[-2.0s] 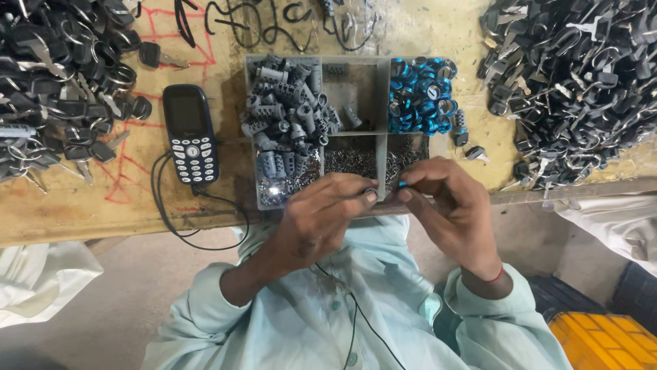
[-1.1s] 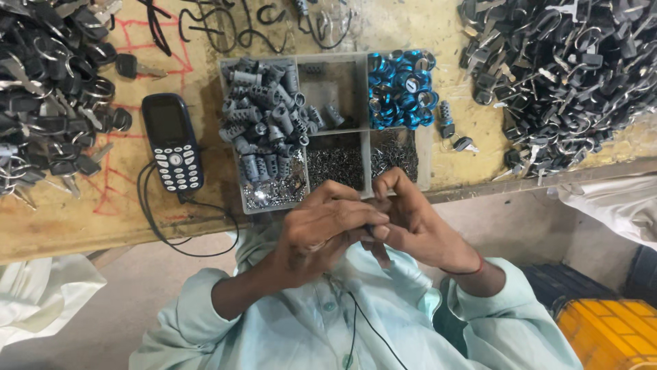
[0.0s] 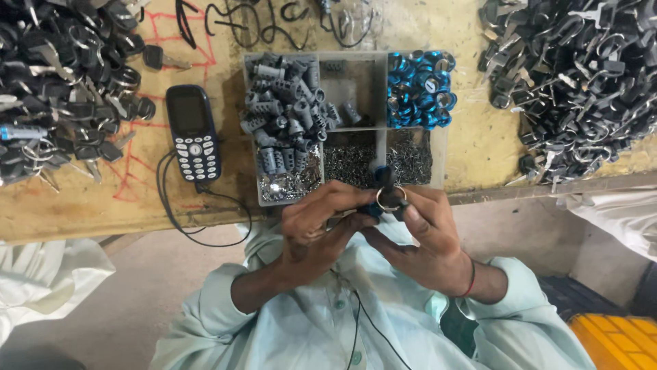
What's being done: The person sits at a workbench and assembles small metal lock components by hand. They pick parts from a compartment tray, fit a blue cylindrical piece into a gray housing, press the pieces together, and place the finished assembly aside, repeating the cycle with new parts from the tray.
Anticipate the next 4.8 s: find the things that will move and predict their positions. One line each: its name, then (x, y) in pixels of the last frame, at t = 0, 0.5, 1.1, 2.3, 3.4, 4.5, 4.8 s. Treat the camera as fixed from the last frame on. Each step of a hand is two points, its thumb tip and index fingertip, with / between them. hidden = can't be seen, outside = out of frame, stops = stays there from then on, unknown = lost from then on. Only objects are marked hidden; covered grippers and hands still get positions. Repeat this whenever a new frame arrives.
left hand: (371, 217)/(375, 196) (358, 232)/(358, 229) (306, 199)/(303, 185) (298, 198)/(301, 183) (364, 187)/(371, 174) (370, 192)/(374, 185) (380, 195)/(382, 186)
right hand: (371, 231)/(411, 206) (436, 194)/(457, 159) (385, 155)/(384, 145) (367, 172)/(366, 160) (387, 185)/(380, 181) (430, 163)/(433, 154) (406, 187)/(410, 177)

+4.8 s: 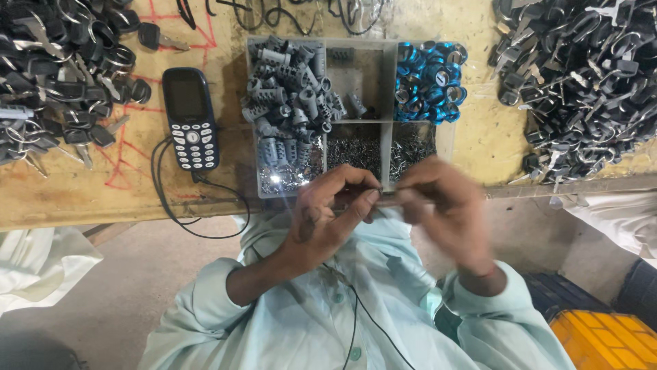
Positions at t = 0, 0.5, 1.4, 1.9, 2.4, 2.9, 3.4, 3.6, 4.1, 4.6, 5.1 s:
gray lock cylinder: (357, 104) (357, 104) (357, 104) (364, 155) (370, 198) (359, 210) (363, 214) (365, 215) (368, 218) (366, 224) (361, 219)
left hand: (371, 197)/(373, 187) (372, 214)/(375, 202) (360, 214)/(364, 209) (353, 216)/(363, 209) (348, 208)/(354, 202) (332, 226)/(336, 223) (350, 222)/(347, 218) (353, 224)/(348, 221) (357, 225)/(352, 222) (359, 228)/(352, 226) (365, 240)/(364, 224)
right hand: (398, 189)/(403, 179) (388, 213)/(394, 204) (429, 177)/(423, 166) (374, 97)/(370, 86) (373, 209)/(365, 185) (355, 225)/(350, 195) (375, 210)/(366, 194) (368, 210)/(370, 197) (367, 216)/(363, 198) (377, 221)/(371, 212) (408, 200)/(396, 184)

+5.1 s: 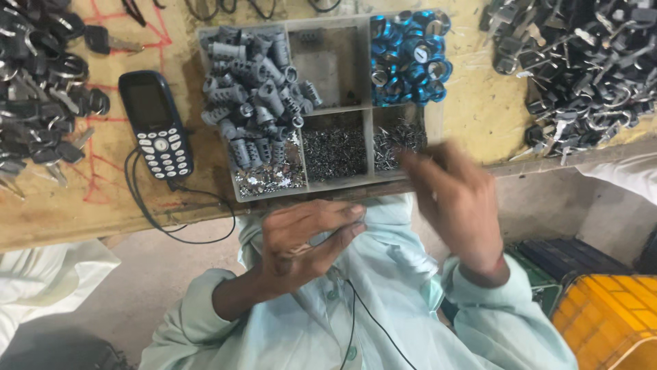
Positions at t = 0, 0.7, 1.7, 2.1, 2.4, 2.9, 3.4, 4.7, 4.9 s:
gray lock cylinder: (355, 206) (345, 200) (349, 189) (352, 189) (352, 190) (354, 189) (354, 186) (372, 213) (350, 190)
blue metal cap: hidden hidden hidden hidden hidden hidden hidden (380, 216) (360, 190)
left hand: (359, 227)/(356, 212) (338, 203)/(343, 195) (329, 202)/(347, 195) (335, 209)/(341, 201) (337, 205)/(344, 201) (340, 205)/(349, 197) (340, 198)/(346, 194) (372, 220)/(380, 201) (356, 194)/(363, 176)
right hand: (406, 180)/(392, 164) (424, 160)/(402, 139) (344, 113)/(335, 95) (377, 74)/(368, 64) (379, 74)/(368, 66) (383, 83)/(394, 67) (417, 74)/(418, 66) (413, 208)/(398, 180) (501, 48)/(490, 28)

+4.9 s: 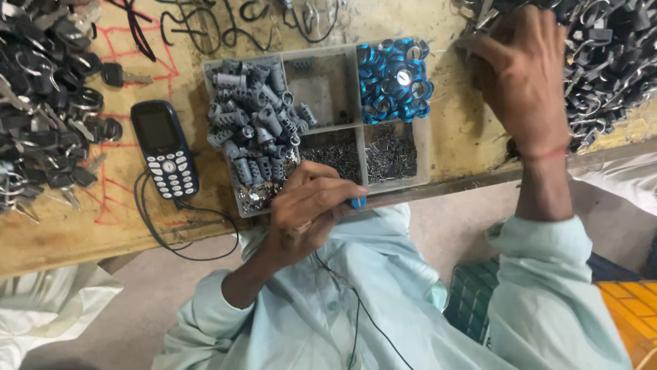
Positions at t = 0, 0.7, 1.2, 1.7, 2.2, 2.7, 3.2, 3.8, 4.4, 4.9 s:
gray lock cylinder: (349, 201) (344, 212) hidden hidden hidden (458, 104) (468, 104) stops
blue metal cap: (358, 201) (354, 212) (365, 209) (401, 171) (435, 136) (466, 103) (477, 110) stops
black keys on a ring: hidden (489, 106) (404, 199) (431, 174) (459, 148) (488, 122) stops
left hand: (355, 206)/(361, 188) (350, 219)/(358, 200) (351, 214)/(367, 194) (355, 234)/(371, 213) (364, 221)/(353, 175) (285, 199)/(280, 188) (287, 199)/(279, 196) (294, 206)/(283, 199) (316, 195)/(318, 184) (337, 195)/(341, 181)
right hand: (483, 66)/(471, 50) (499, 100)/(512, 103) (393, 201)/(400, 181) (395, 222)/(383, 195) (490, 157)/(516, 116) (450, 106)/(460, 97) (357, 180)/(354, 169) (363, 173)/(358, 165) (374, 168)/(367, 175) (369, 170)/(363, 172)

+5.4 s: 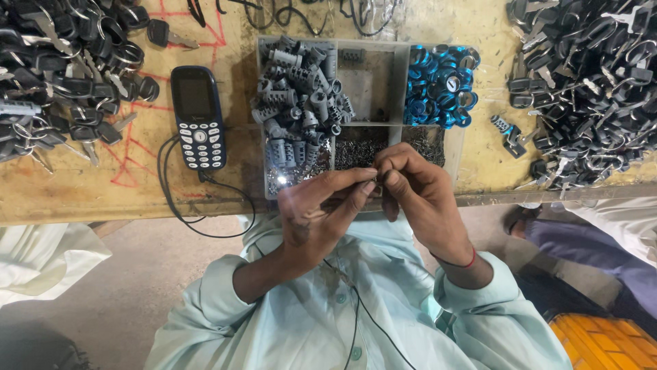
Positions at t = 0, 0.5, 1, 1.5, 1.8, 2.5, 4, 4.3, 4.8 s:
gray lock cylinder: (346, 107) (346, 107) (346, 107) (346, 107) (346, 107) (346, 107) (388, 162) (386, 201) (381, 206)
left hand: (367, 186)/(367, 171) (366, 188)/(367, 169) (366, 194)/(366, 187) (371, 202)/(371, 192) (373, 206)/(372, 199) (376, 216)/(379, 208) (356, 206)/(362, 202) (372, 209)/(369, 205) (375, 216)/(365, 215)
right hand: (391, 173)/(380, 177) (385, 176)/(386, 176) (416, 177)/(423, 165) (424, 171)/(425, 158) (430, 173)/(434, 163) (392, 221)/(396, 211) (395, 168)/(378, 126) (385, 205)/(389, 187) (395, 208)/(385, 193)

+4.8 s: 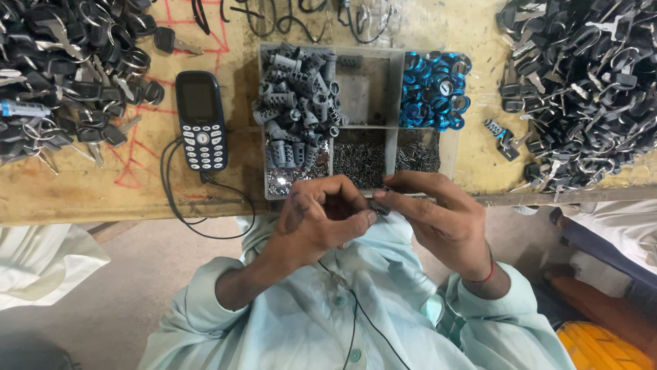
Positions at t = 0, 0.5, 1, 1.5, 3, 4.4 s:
gray lock cylinder: (493, 126) (493, 126) (493, 126) (493, 126) (383, 166) (380, 172)
blue metal cap: (501, 134) (501, 134) (501, 134) (501, 134) (390, 176) (389, 182)
black keys on a ring: (508, 147) (508, 147) (508, 147) (508, 147) (407, 210) (406, 206)
left hand: (373, 218)/(364, 217) (372, 216)/(373, 192) (371, 208)/(377, 201) (366, 226)/(381, 206) (374, 218)/(384, 201) (387, 224)/(393, 203)
right hand: (393, 210)/(382, 194) (378, 208)/(385, 183) (430, 126)/(435, 115) (387, 219)/(387, 188) (385, 222)/(429, 211) (411, 226)/(418, 213)

